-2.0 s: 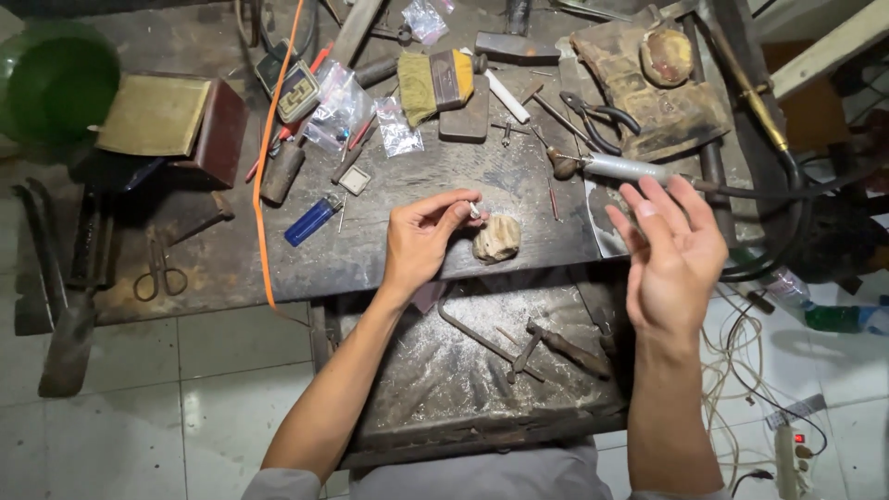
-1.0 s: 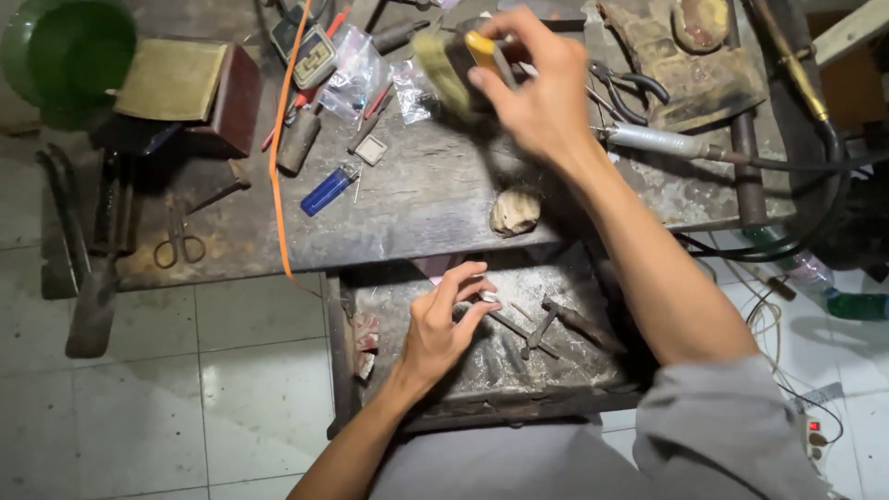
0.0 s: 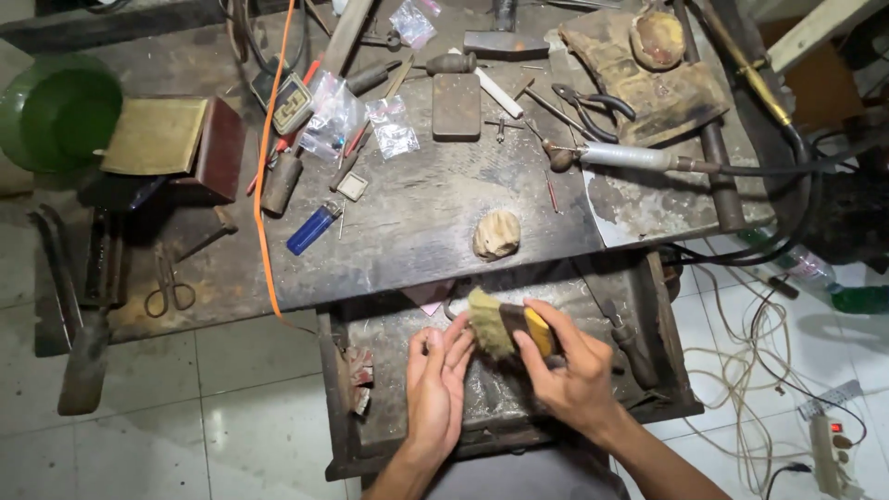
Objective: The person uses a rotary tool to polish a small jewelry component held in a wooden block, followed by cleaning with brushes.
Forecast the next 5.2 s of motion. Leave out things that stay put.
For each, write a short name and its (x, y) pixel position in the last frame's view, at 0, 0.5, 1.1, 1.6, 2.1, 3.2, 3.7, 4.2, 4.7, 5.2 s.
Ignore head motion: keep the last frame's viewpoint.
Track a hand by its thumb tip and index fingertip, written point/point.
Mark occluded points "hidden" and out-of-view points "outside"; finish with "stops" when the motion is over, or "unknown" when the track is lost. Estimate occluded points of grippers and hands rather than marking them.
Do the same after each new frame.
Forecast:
yellow-handled paintbrush: (508, 325) (539, 194) (553, 226) (535, 298) (561, 186) (606, 178) (611, 185) (531, 180) (566, 220) (529, 278)
small silver ring: (449, 326) (444, 327) (463, 345) hidden hidden hidden hidden hidden hidden hidden
thin red-handled needle file: (549, 182) (549, 182) (549, 182) (549, 182) hidden hidden hidden (503, 135) (477, 141) (477, 141)
left hand: (435, 336)/(442, 341) (447, 337)/(445, 322) (465, 351)/(464, 339) (474, 361)/(473, 349) (471, 361)/(471, 349) (533, 246)/(535, 249) (543, 188)/(546, 184) (468, 155)/(468, 143) (435, 255)/(451, 238) (454, 300)/(455, 287)
right hand: (521, 335)/(530, 302) (558, 227)/(554, 194) (584, 239)/(552, 226) (563, 327)/(546, 306) (587, 205)/(571, 205) (621, 200)/(621, 180) (626, 204)/(627, 185) (567, 205)/(534, 190) (593, 237)/(564, 228) (562, 308)/(528, 295)

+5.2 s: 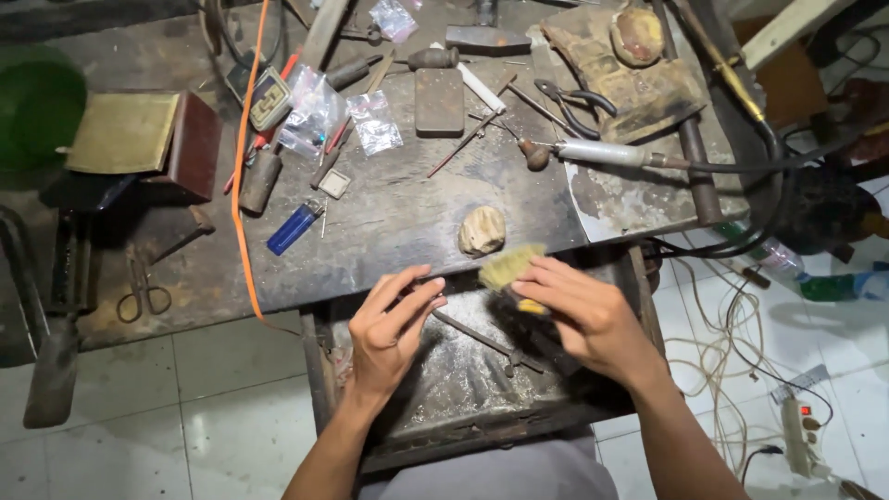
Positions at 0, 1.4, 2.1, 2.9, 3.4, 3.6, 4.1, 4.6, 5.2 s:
yellow-handled paintbrush: (517, 275) (525, 259) (468, 248) (407, 237) (412, 289) (374, 184) (394, 225) (358, 199) (393, 264)
small silver ring: hidden (424, 295) (397, 277) (389, 285) (374, 281) (392, 292) (436, 316) (476, 337) hidden
left hand: (442, 299)/(443, 285) (428, 293)/(423, 285) (404, 280)/(398, 276) (400, 279)/(391, 274) (382, 274)/(377, 265) (401, 283)/(398, 276) (466, 336)/(479, 331) (475, 342)/(476, 336) (467, 338)/(465, 335)
right hand: (549, 304)/(516, 291) (549, 271)/(538, 261) (429, 227)/(401, 190) (434, 248)/(407, 242) (459, 287)/(438, 285) (412, 195)/(372, 183) (425, 232)/(417, 228) (404, 217)/(360, 201) (410, 263)/(409, 255)

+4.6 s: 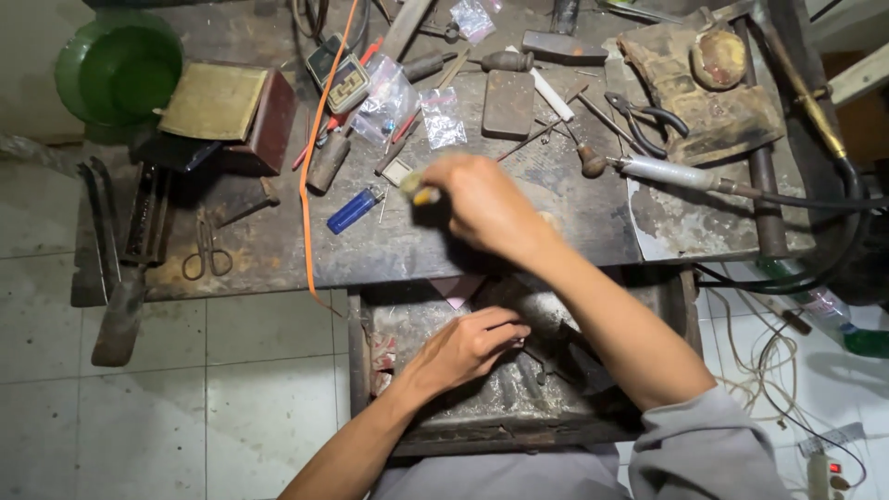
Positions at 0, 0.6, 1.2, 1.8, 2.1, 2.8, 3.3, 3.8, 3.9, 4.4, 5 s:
yellow-handled paintbrush: (421, 190) (449, 258) (371, 286) (515, 295) (553, 218) (621, 215) (564, 284) (597, 159) (539, 179) (470, 214) (446, 203)
small silver ring: (520, 340) hidden hidden hidden (504, 320) (500, 311) (502, 309) (495, 305) (496, 306) (496, 311) (497, 317)
left hand: (518, 344)/(519, 339) (510, 340)/(507, 337) (510, 337)/(501, 334) (504, 336)/(506, 330) (505, 324)/(507, 319) (504, 314)/(505, 312) (511, 314)/(510, 308) (503, 310)/(503, 304) (502, 309)/(501, 305) (493, 307)/(486, 312) (501, 320)/(498, 319)
right hand: (463, 213)/(423, 193) (466, 258)/(465, 250) (403, 276)/(371, 277) (559, 304)/(522, 291) (602, 249)/(552, 215) (650, 244)/(622, 213) (593, 307)/(561, 284) (586, 185)/(593, 183) (531, 184)/(540, 184) (479, 244)/(492, 237) (479, 215)/(462, 206)

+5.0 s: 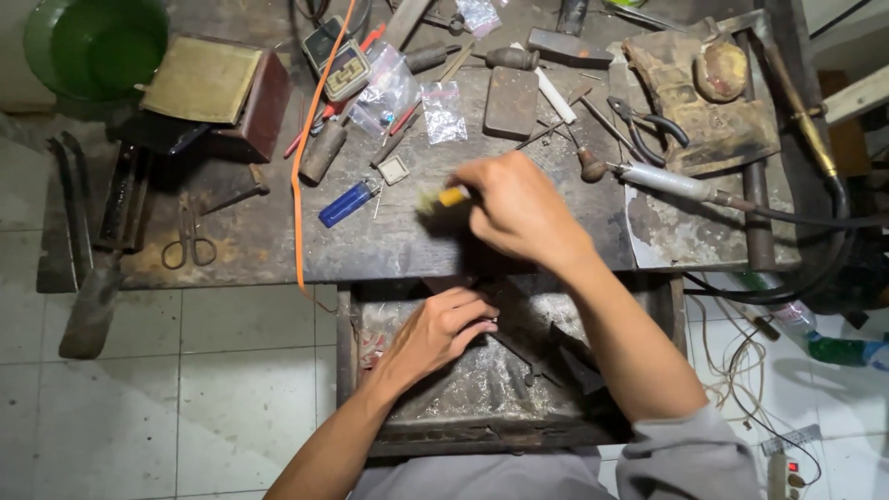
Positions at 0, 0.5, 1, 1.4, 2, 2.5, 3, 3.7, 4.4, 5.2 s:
yellow-handled paintbrush: (444, 201) (478, 265) (519, 297) (561, 288) (569, 276) (542, 298) (554, 311) (389, 217) (390, 177) (390, 177)
small silver ring: (492, 319) (490, 316) (488, 312) (491, 305) (500, 296) (499, 308) hidden hidden (498, 304) (492, 307)
left hand: (496, 323)/(492, 322) (493, 332)/(491, 328) (492, 322)/(482, 311) (497, 305)/(498, 297) (502, 299)/(506, 290) (491, 301)/(487, 309) (468, 304)/(475, 306) (499, 314)/(489, 301) (499, 309)/(484, 274) (487, 308)/(475, 271)
right hand: (478, 215)/(461, 205) (517, 279)/(499, 269) (551, 315)/(547, 279) (603, 317)/(601, 286) (618, 312)/(618, 274) (552, 312)/(574, 279) (562, 337)/(585, 304) (409, 220)/(395, 171) (512, 286)/(514, 289) (502, 298)/(496, 301)

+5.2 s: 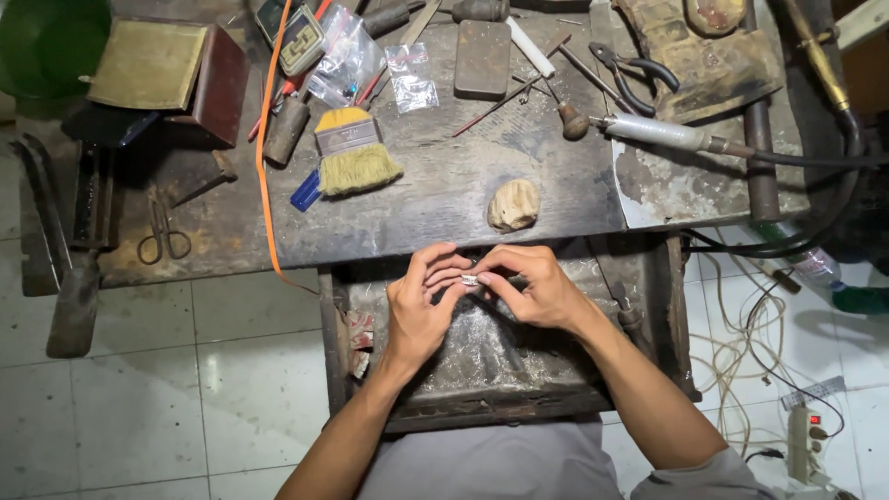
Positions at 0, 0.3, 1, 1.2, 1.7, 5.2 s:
left hand: (466, 282)/(450, 245) (464, 283)/(458, 246) (460, 277)/(441, 246) (464, 277)/(442, 244) (472, 287)/(456, 257) (470, 289)/(458, 262)
right hand: (478, 271)/(473, 275) (476, 278)/(474, 279) (506, 260)/(510, 274) (491, 266)/(499, 277) (531, 225)/(532, 221) (636, 203)/(643, 164)

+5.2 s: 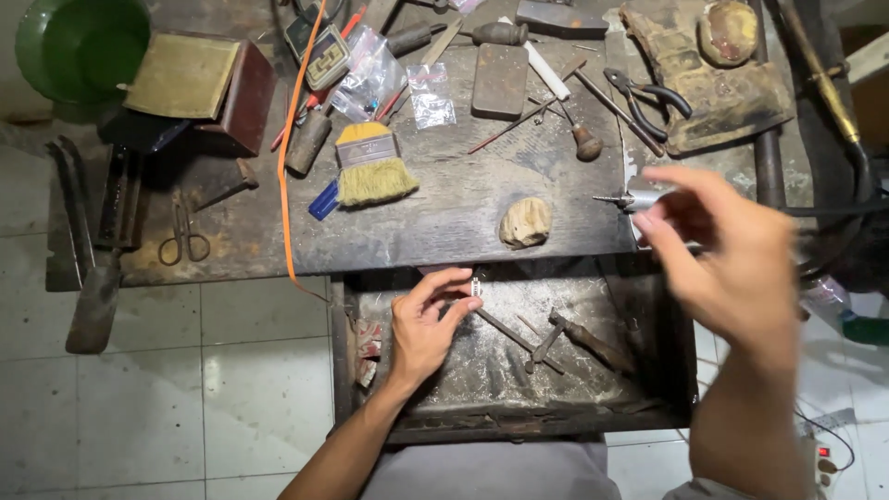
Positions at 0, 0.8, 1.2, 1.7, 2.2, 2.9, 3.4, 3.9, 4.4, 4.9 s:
small silver ring: (475, 287) (527, 195) (533, 195) (535, 194) (534, 198) (534, 200) (536, 198) (535, 198) (527, 190) (533, 196)
silver rotary tool handpiece: (653, 201) (694, 242) (672, 188) (637, 205) (628, 215) stops
left hand: (478, 305)/(468, 277) (524, 200)/(530, 178) (529, 199)/(534, 185) (529, 198)/(534, 190) (529, 199)/(533, 193) (528, 199)/(533, 193) (529, 199)/(532, 193) (529, 199)/(536, 183) (524, 196)/(529, 163) (525, 195)/(533, 184)
right hand: (645, 228)/(652, 191) (661, 241)/(705, 232) (638, 175)/(676, 169) (607, 202)/(632, 191) (585, 200)/(615, 198) stops

